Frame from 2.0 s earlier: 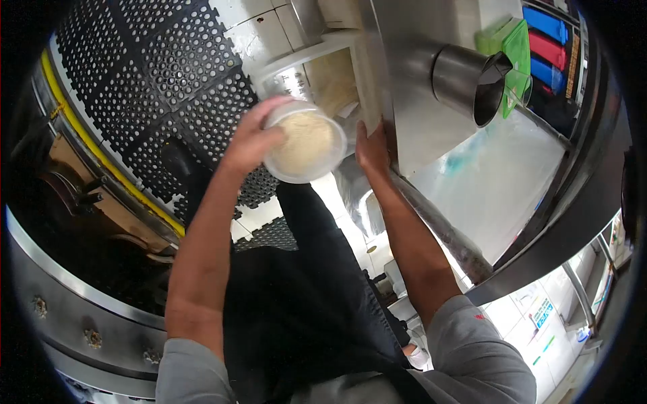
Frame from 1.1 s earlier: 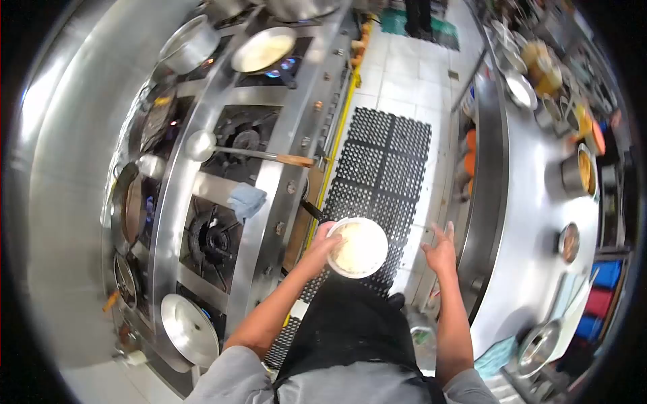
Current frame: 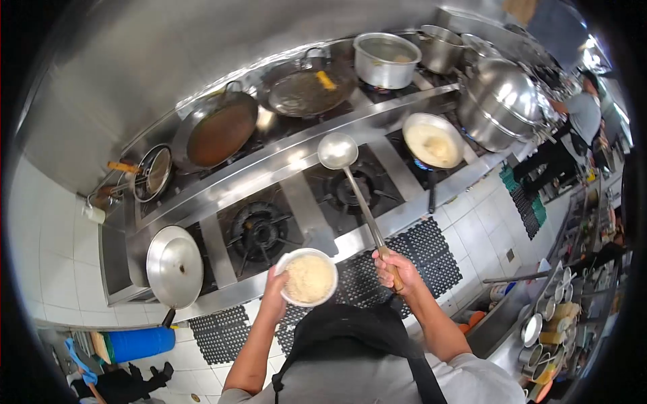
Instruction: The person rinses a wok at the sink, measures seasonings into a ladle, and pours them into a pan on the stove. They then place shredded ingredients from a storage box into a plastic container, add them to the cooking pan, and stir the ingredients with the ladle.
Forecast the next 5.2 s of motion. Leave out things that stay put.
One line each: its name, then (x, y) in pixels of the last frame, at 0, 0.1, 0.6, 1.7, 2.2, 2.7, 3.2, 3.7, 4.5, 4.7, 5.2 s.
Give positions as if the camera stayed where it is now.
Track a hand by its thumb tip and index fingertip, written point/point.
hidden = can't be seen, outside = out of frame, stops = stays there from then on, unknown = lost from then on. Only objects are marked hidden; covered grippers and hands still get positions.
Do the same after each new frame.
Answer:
round plastic container: (306, 278) (314, 276) (363, 256) (417, 118) (434, 109) (433, 109) (432, 106) stops
long metal ladle with wooden handle: (363, 206) (396, 199) (501, 162) (504, 132) (509, 137) (506, 138) (503, 137) (503, 149) (502, 136) stops
left hand: (286, 275)/(288, 262) (295, 276)/(297, 263) (348, 256)/(351, 248) (408, 110)/(394, 105) (430, 105)/(421, 90) stops
right hand: (387, 255)/(377, 255) (417, 258)/(402, 255) (491, 213)/(489, 208) (509, 189)/(502, 185) (513, 194)/(508, 185) (510, 195)/(508, 185) (505, 190)/(505, 178) (500, 181)/(495, 182) (505, 190)/(502, 182) stops

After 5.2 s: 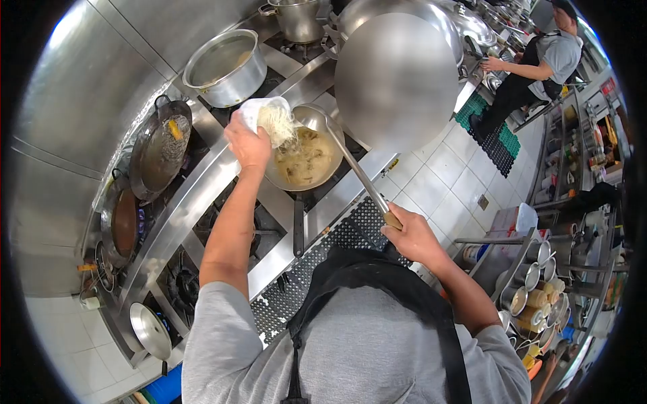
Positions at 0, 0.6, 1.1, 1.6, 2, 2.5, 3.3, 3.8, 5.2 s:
round plastic container: (266, 121) (265, 124) (261, 120) (265, 129) (257, 130) (251, 140) (251, 114) (251, 152) (203, 277)
long metal ladle with wooden handle: (350, 160) (351, 158) (351, 157) (351, 159) (344, 166) (352, 190) (349, 154) (346, 184) (335, 199)
left hand: (256, 128)/(234, 112) (254, 129)/(232, 114) (255, 130)/(233, 116) (257, 133)/(234, 118) (248, 135)/(224, 134) (235, 140)/(211, 140) (246, 120)/(216, 113) (234, 160)/(233, 163) (199, 291)/(205, 285)
right hand: (387, 229)/(389, 204) (387, 228)/(391, 204) (388, 227)/(391, 203) (388, 226)/(392, 202) (373, 224)/(376, 208) (379, 224)/(371, 221) (386, 220)/(385, 198) (371, 218)/(364, 214) (365, 223)/(354, 221)

